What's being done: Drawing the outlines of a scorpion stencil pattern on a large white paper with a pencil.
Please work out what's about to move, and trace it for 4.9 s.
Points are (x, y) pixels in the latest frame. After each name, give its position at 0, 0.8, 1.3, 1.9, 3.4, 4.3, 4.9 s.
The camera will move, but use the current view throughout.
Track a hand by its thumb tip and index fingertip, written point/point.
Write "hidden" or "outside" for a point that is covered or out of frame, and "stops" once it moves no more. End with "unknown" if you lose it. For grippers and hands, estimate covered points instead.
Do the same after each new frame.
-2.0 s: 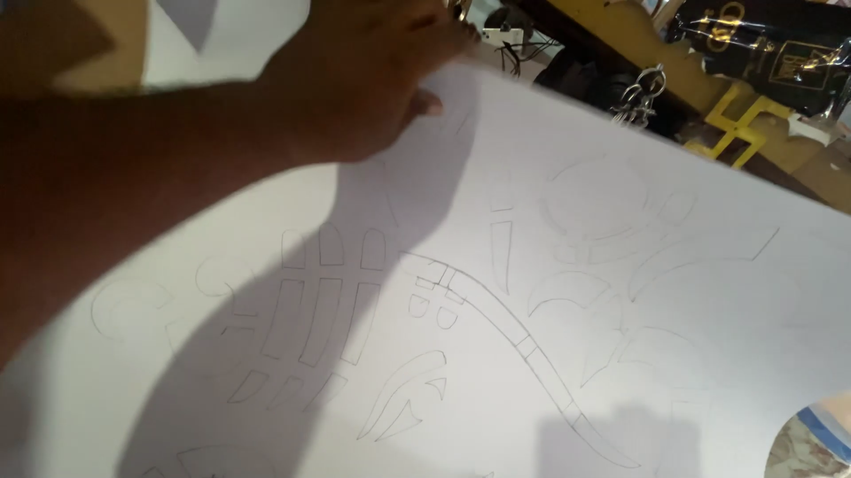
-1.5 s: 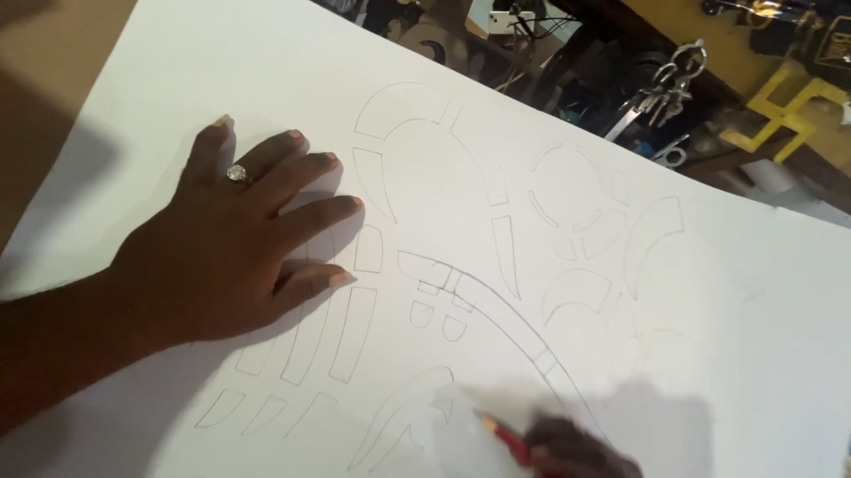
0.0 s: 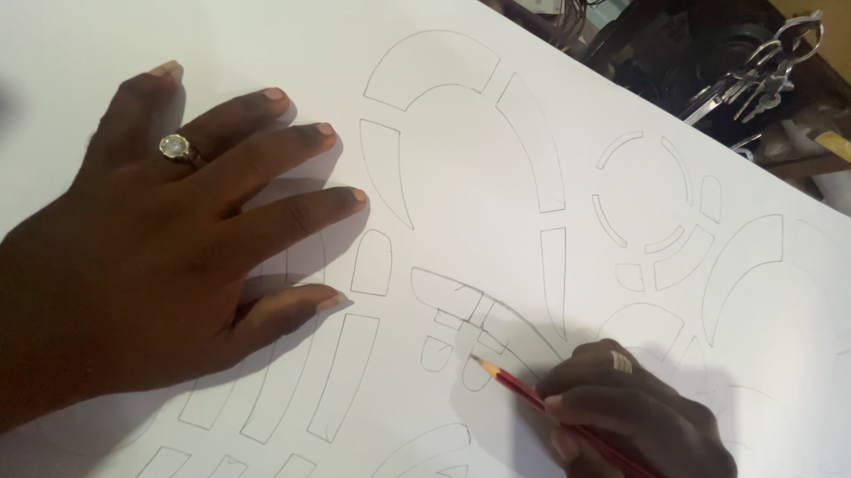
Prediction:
red pencil: (565, 418) (575, 413) (573, 412) (579, 417) (588, 420) (556, 407) (546, 414)
right hand: (550, 420)/(562, 398) (555, 412)/(564, 392) (549, 417)/(563, 399) (571, 422)/(577, 399) (574, 421)/(585, 405) (528, 402)/(539, 383) (527, 417)/(544, 397)

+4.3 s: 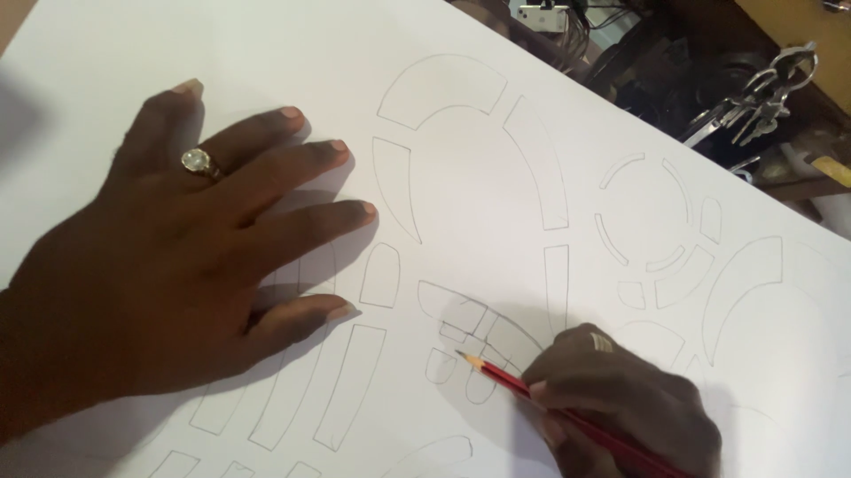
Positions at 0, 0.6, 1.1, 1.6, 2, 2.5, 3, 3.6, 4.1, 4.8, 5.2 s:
red pencil: (565, 416) (556, 423) (562, 421) (563, 424) (567, 423) (551, 414) (554, 411) (554, 415) (561, 416) (525, 378) (507, 385)
left hand: (336, 324)/(354, 218) (338, 324)/(355, 215) (340, 327)/(359, 216) (337, 326)/(357, 214) (336, 326)/(358, 215) (339, 328)/(356, 219) (341, 326)/(355, 215) (343, 329)/(358, 217) (343, 328)/(357, 217) (344, 299)/(348, 208) (344, 296)/(351, 205)
right hand: (538, 411)/(548, 392) (537, 426)/(553, 406) (551, 414)/(560, 399) (550, 405)/(559, 395) (549, 414)/(558, 398) (528, 401)/(533, 385) (532, 397)/(533, 388) (537, 390)/(536, 381) (545, 407)/(544, 383) (438, 365)/(451, 345) (448, 377)/(450, 363)

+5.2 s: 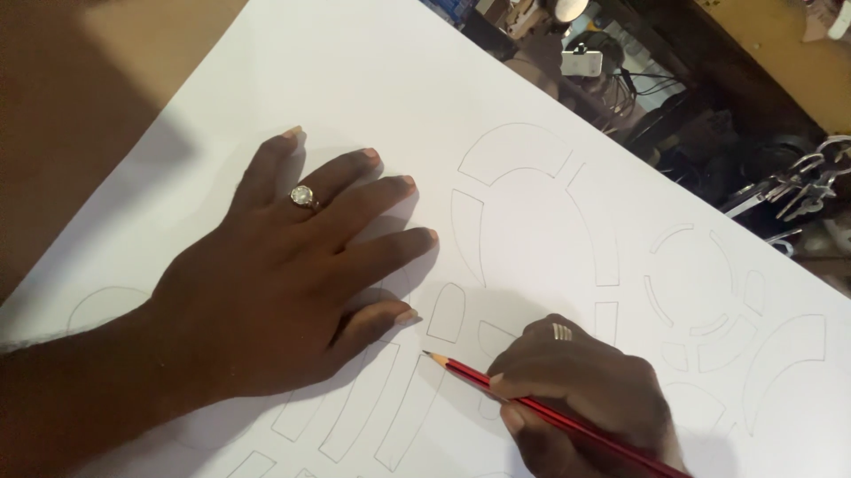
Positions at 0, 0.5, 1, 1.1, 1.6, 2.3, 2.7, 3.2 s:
red pencil: (556, 417) (555, 408) (555, 408) (560, 399) (562, 398) (578, 416) (570, 416) (575, 410)
right hand: (501, 403)/(498, 391) (503, 389)/(503, 386) (509, 387)/(506, 377) (508, 383)/(507, 374) (512, 382)/(509, 378) (554, 400)/(557, 395) (545, 395)/(552, 386) (555, 388)/(556, 376)

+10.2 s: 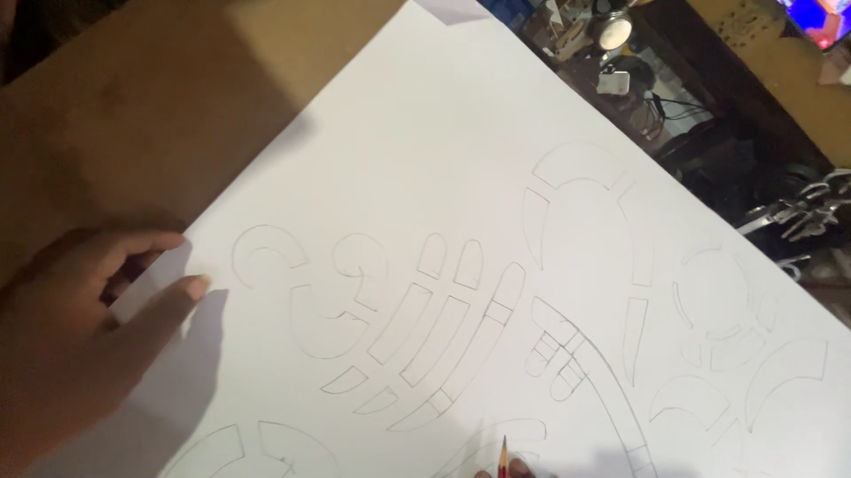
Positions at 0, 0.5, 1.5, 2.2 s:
large white paper with stencil sketch: (465, 312) (459, 340) (466, 322) (466, 322)
red pencil: hidden outside (482, 477) outside
left hand: (197, 290)/(177, 252) (251, 342)/(238, 285) (278, 327)/(266, 272) (276, 331)/(266, 273)

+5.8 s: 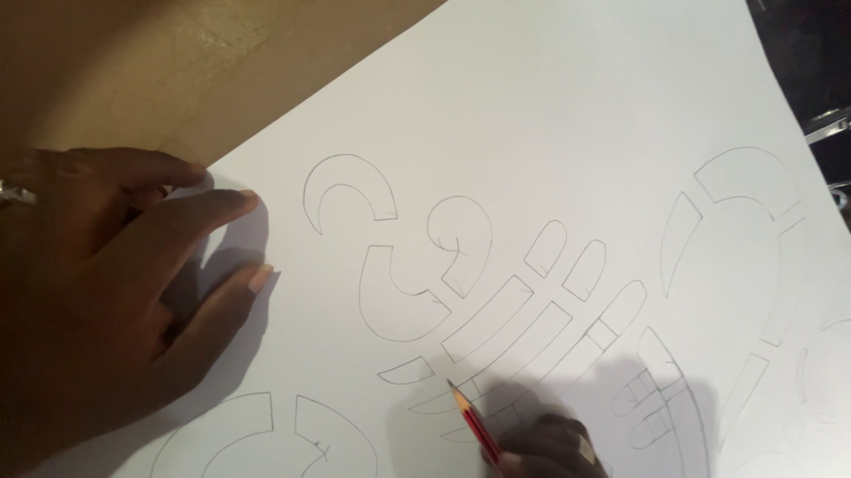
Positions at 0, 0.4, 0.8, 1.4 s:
red pencil: (479, 429) (469, 421) (470, 419) (489, 415)
right hand: (504, 462)/(509, 449) (493, 458)/(500, 447) (492, 459)/(500, 438) (504, 445)/(515, 433)

